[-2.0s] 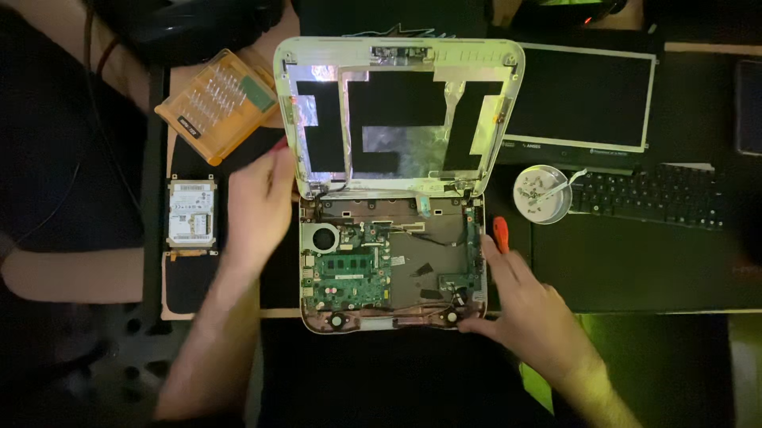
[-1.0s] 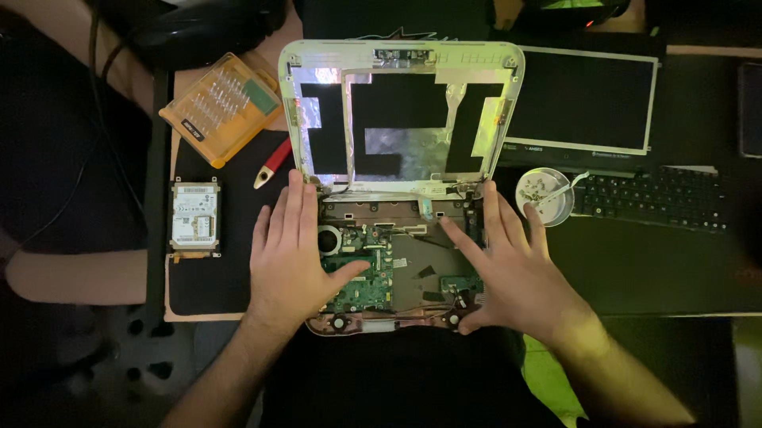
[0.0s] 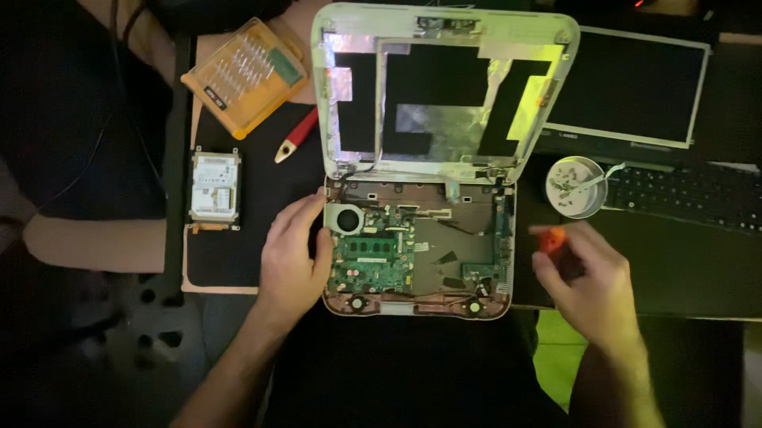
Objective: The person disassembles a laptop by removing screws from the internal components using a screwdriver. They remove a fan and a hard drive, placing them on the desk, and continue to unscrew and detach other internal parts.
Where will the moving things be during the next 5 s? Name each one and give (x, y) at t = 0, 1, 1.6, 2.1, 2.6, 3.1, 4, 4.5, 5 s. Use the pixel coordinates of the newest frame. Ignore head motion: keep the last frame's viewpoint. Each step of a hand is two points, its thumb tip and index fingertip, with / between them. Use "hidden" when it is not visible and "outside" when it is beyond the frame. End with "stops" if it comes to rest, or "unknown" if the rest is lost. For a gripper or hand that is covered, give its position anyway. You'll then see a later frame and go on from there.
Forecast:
red-orange handled screwdriver: (551, 243) (393, 175) (358, 171) (354, 172) (356, 169) (334, 193) (336, 180) stops
left hand: (325, 228)/(323, 196) (344, 222)/(344, 200) (345, 225)/(349, 213) (341, 225)/(348, 214) stops
right hand: (527, 256)/(535, 237) (378, 193)/(384, 174) (341, 191)/(347, 166) (341, 189)/(345, 167) (339, 188)/(344, 168) (327, 197)/(314, 181) (331, 189)/(324, 178) (341, 168)/(316, 165) (347, 166)/(330, 172)

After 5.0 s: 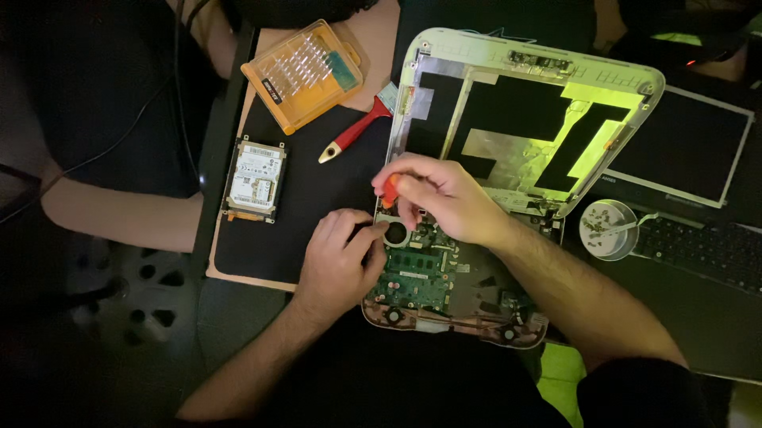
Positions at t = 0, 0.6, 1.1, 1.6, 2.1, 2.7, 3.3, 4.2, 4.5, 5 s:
red-orange handled screwdriver: (391, 194) (390, 196) (390, 197) (391, 195) (394, 194) (392, 190) (405, 189) (407, 181) (460, 192) (691, 247)
left hand: (376, 237)/(387, 229) (377, 234)/(388, 228) (377, 237)/(387, 229) (375, 236)/(386, 228) (389, 247)/(392, 235) (392, 245)/(393, 237) (393, 246)/(394, 239) (390, 243)/(390, 243) (395, 246)/(393, 244) (396, 242)/(398, 243)
right hand: (402, 182)/(381, 185) (394, 185)/(375, 186) (399, 179)/(370, 182) (396, 186)/(377, 190) (403, 180)/(375, 173) (401, 176)/(370, 175) (415, 173)/(393, 171) (418, 168)/(405, 166) (468, 194)/(452, 181) (646, 244)/(657, 239)

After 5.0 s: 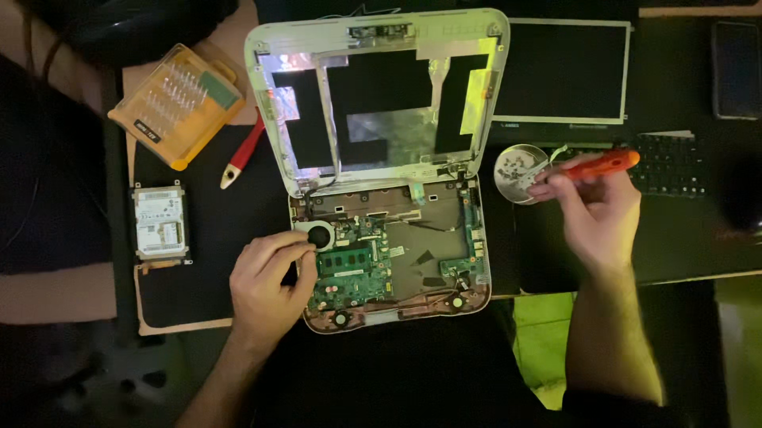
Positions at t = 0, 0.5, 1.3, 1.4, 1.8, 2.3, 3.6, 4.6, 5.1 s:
red-orange handled screwdriver: (592, 168) (593, 176) (310, 234) (316, 226) (334, 211) (315, 235) (288, 261) (283, 251) (289, 259)
left hand: (310, 249)/(313, 250) (312, 248)/(314, 250) (295, 256)/(291, 238) (290, 253)/(291, 237) (292, 249)/(297, 245) (305, 263)/(300, 246) (307, 262)/(281, 204) (309, 262)/(284, 207) (315, 262)/(284, 211)
right hand: (553, 176)/(561, 169) (558, 181)/(567, 175) (303, 249)/(301, 226) (311, 244)/(308, 224) (323, 230)/(318, 206) (305, 252)/(300, 230) (285, 259)/(262, 256) (283, 252)/(271, 250) (288, 280)/(274, 261)

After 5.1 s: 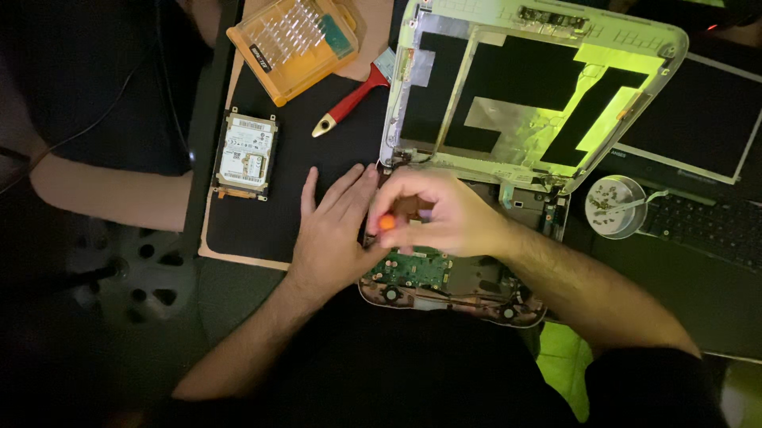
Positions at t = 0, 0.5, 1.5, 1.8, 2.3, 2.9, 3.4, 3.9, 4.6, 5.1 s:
red-orange handled screwdriver: (386, 222) (382, 210) (477, 212) (474, 211) (466, 213) (466, 212) (468, 214) (462, 215) hidden hidden
left hand: (385, 232)/(377, 173) (380, 230)/(380, 176) (409, 213)/(407, 200) (406, 213)/(405, 200) (406, 212)/(409, 201) (407, 208)/(411, 201) stops
right hand: (380, 243)/(368, 220) (386, 207)/(354, 204) (449, 217)/(456, 209) (447, 210)/(458, 207) (444, 212)/(457, 220) (446, 212)/(458, 219) (442, 210)/(453, 216) (448, 214)/(445, 208) (443, 214)/(448, 215) (444, 209)/(449, 214)

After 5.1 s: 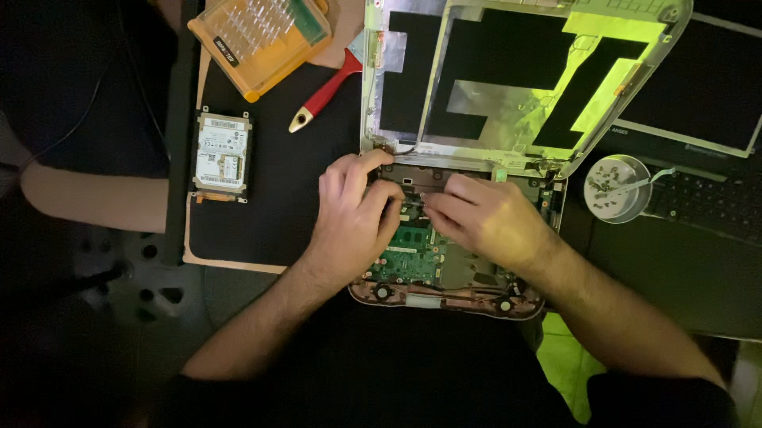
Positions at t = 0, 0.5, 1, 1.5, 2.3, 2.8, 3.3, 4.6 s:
left hand: (394, 199)/(394, 200) (396, 195)/(395, 198) (397, 195)/(395, 199) (398, 198)/(399, 200) (404, 195)/(398, 200) (395, 194)/(401, 198) (369, 219)/(377, 190) (365, 229)/(367, 185)
right hand: (431, 203)/(436, 208) (430, 205)/(433, 208) (428, 204)/(431, 204) (430, 206)/(432, 207) (428, 205)/(433, 208) (429, 201)/(430, 201) (424, 220)/(422, 221) (374, 223)/(371, 197)

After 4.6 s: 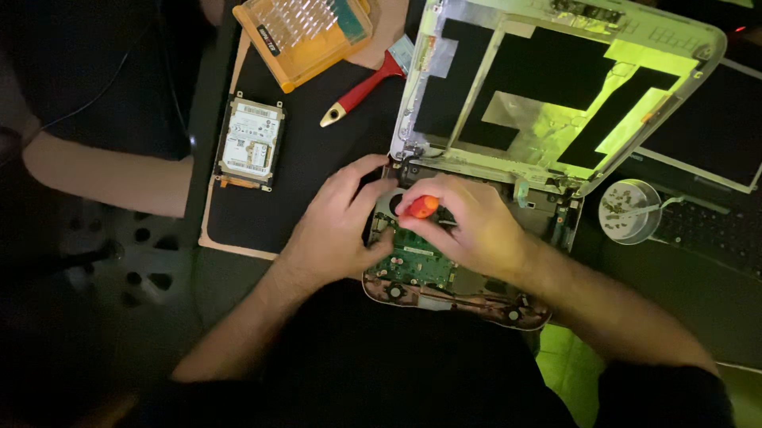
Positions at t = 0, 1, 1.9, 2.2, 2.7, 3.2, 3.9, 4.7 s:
red-orange handled screwdriver: (418, 209) (404, 223) (403, 207) (401, 206) (407, 204) (462, 198) (475, 215) (472, 217)
left hand: (388, 227)/(398, 182) (388, 222)/(391, 191) (387, 217)/(385, 200) (388, 217)/(385, 202) (390, 216)/(384, 203) (396, 216)/(395, 191) (420, 205)/(420, 196) (415, 203)/(423, 196)
right hand: (402, 220)/(404, 194) (397, 233)/(382, 219) (407, 211)/(381, 192) (409, 206)/(375, 190) (395, 212)/(374, 193) (450, 209)/(452, 181) (454, 213)/(470, 206) (446, 218)/(464, 211)

